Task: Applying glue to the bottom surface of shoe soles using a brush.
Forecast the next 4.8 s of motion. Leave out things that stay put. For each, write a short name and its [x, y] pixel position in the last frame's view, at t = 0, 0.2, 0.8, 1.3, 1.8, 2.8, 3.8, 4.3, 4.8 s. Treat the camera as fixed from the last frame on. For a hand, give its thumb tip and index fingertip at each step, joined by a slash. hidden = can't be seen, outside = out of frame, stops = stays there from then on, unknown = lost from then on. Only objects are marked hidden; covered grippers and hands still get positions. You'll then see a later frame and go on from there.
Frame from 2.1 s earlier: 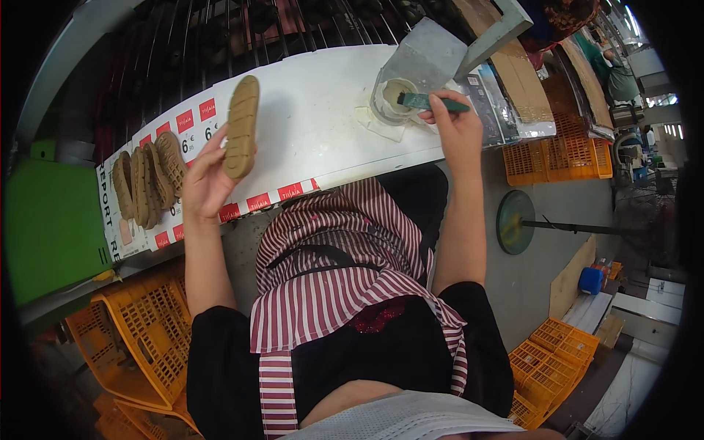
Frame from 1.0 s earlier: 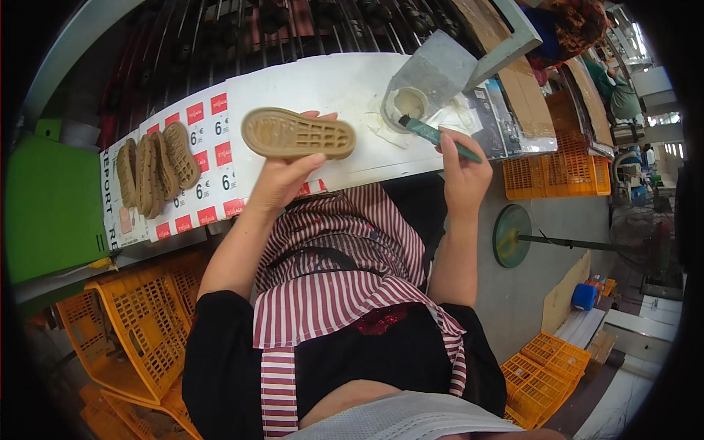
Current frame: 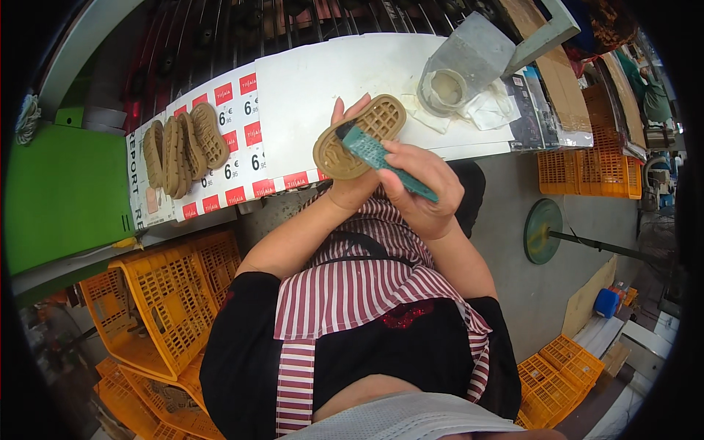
green glue brush: [385, 162] [369, 171] [399, 152] [424, 157] [425, 161] [441, 118] [467, 118] [459, 122] [457, 123]
tan rubber shoe sole: [359, 136] [359, 137] [375, 156] [376, 159] [374, 144] [377, 146] [342, 111] outside hidden
left hand: [398, 151]/[352, 100] [391, 146]/[343, 101] [404, 192]/[401, 153] [383, 201]/[396, 151] [346, 137]/[380, 131] [344, 133]/[383, 128] [318, 116]/[349, 109] outside unknown
right hand: [384, 168]/[395, 153] [363, 183]/[374, 165] [409, 149]/[402, 136] [440, 141]/[429, 136] [444, 143]/[431, 136] [448, 122]/[441, 108] [485, 119]/[481, 110] [479, 121]/[475, 113] [477, 120]/[471, 113]

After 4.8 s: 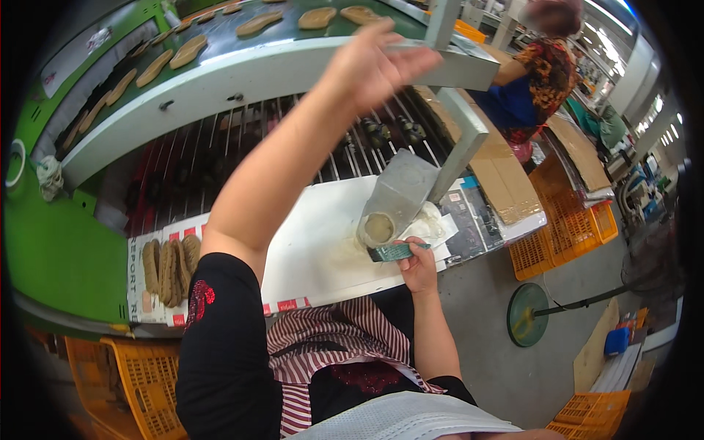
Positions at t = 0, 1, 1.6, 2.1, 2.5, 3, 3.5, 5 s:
green glue brush: [397, 252] [410, 243] [410, 244] [410, 243] [403, 243] [400, 245] [405, 245] [360, 284]
tan rubber shoe sole: [166, 273] [166, 273] [166, 273] [163, 263] [150, 264] [231, 238] [240, 230] [294, 278]
tan rubber shoe sole: [175, 276] [175, 276] [175, 276] [172, 264] [158, 264] [243, 237] [255, 251] [255, 251]
left hand: [388, 24]/[401, 37] [169, 259]/[159, 260] [149, 258]/[145, 253] [188, 283]/[160, 257] [167, 279]/[148, 262] [243, 264]/[224, 231] [238, 244]/[232, 231] [327, 281]/[283, 244]
right hand: [414, 246]/[409, 240] [427, 240]/[420, 234] [427, 243]/[420, 235] [426, 242]/[419, 233] [423, 241]/[416, 233] [421, 242]/[415, 234] [427, 243]/[421, 236] [364, 291]/[371, 281]

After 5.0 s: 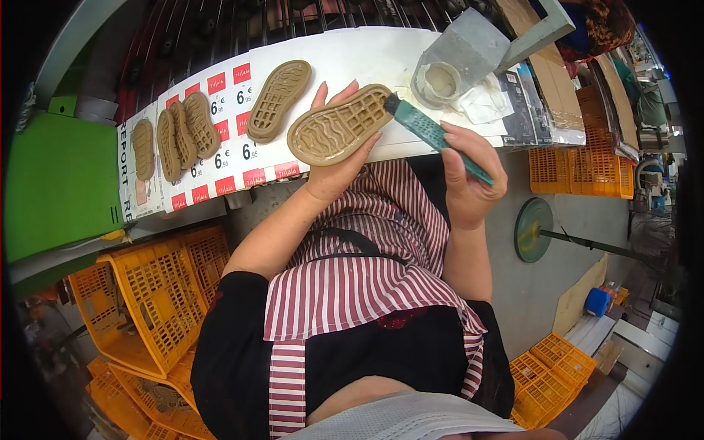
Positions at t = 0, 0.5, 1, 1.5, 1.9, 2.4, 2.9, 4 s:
green glue brush: [437, 137] [483, 108] [460, 104] [452, 106] [452, 104] [451, 107] stops
tan rubber shoe sole: [340, 125] [358, 116] [349, 113] [350, 106] [350, 101] [351, 100] [351, 102] hidden
left hand: [378, 135]/[323, 84] [340, 121]/[368, 115] [322, 118]/[349, 114] [322, 111]/[348, 111] [319, 108]/[346, 108] [332, 123]/[343, 113] [331, 124]/[344, 112] unknown
right hand: [440, 147]/[451, 135] [511, 119]/[494, 110] [491, 109]/[476, 107] [484, 110]/[470, 108] [484, 108]/[470, 106] [483, 110]/[470, 108] stops

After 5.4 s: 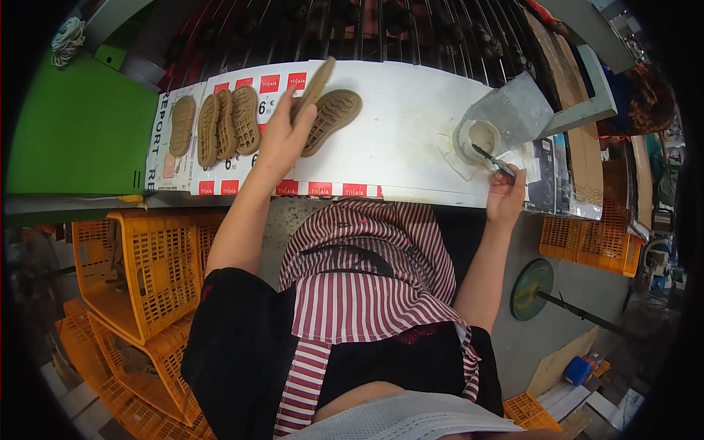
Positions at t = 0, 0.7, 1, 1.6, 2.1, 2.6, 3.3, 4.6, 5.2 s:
green glue brush: [495, 162] [503, 156] [497, 155] [504, 172] [492, 186] [462, 188] [407, 201] [463, 214] [441, 214]
tan rubber shoe sole: [312, 93] [337, 132] [351, 134] [371, 137] [388, 140] [401, 169] [401, 163] [409, 175] [415, 209]
left hand: [313, 108]/[295, 88] [317, 123]/[346, 119] [328, 136]/[355, 120] [390, 175]/[388, 128] [419, 163]/[389, 97] [429, 179]/[429, 138] [429, 178]/[399, 123] [397, 175]/[421, 163] [406, 175]/[434, 202]
right hand: [525, 173]/[508, 165] [512, 155]/[511, 154] [502, 152]/[506, 155] [510, 172]/[509, 174] [497, 195]/[505, 189] [460, 194]/[476, 188] [401, 214]/[415, 199] [487, 206]/[474, 197] [459, 203]/[443, 196]

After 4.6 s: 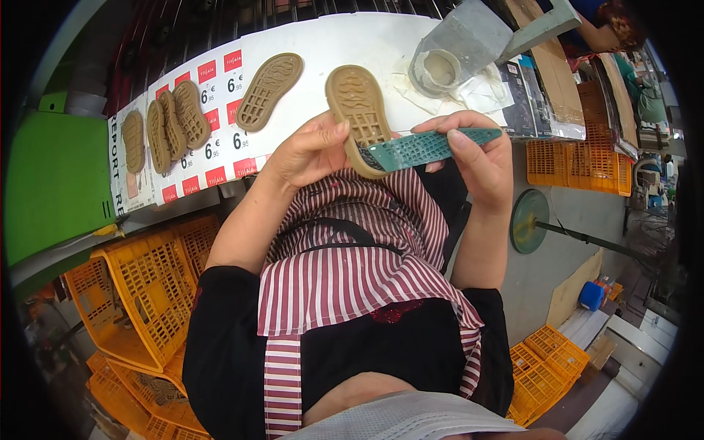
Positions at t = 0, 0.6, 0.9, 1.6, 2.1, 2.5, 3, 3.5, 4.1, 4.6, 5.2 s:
green glue brush: [430, 147] [403, 152] [437, 114] [453, 111] [465, 96] [460, 101] [462, 100] [460, 95] [460, 78] [466, 88] [430, 114]
tan rubber shoe sole: [268, 91] [268, 91] [268, 91] [268, 91] [268, 91] [268, 91] [268, 89] [267, 86] [282, 94] [308, 95] [338, 113]
tan rubber shoe sole: [360, 120] [377, 154] [370, 137] [365, 110] [400, 28] hidden hidden hidden hidden hidden hidden
left hand: [346, 123]/[374, 107] [358, 122]/[397, 145] [336, 114]/[386, 128] [331, 103]/[374, 102] [356, 23]/[403, 31] unknown
right hand: [456, 133]/[438, 127] [419, 134]/[401, 132] [462, 99]/[445, 94] [476, 110]/[465, 99] [488, 102]/[484, 94] [483, 104]/[479, 99] [487, 103]/[480, 96] [485, 101]/[478, 91] [457, 75]/[463, 76] [467, 81]/[472, 87] [432, 125]/[444, 113]

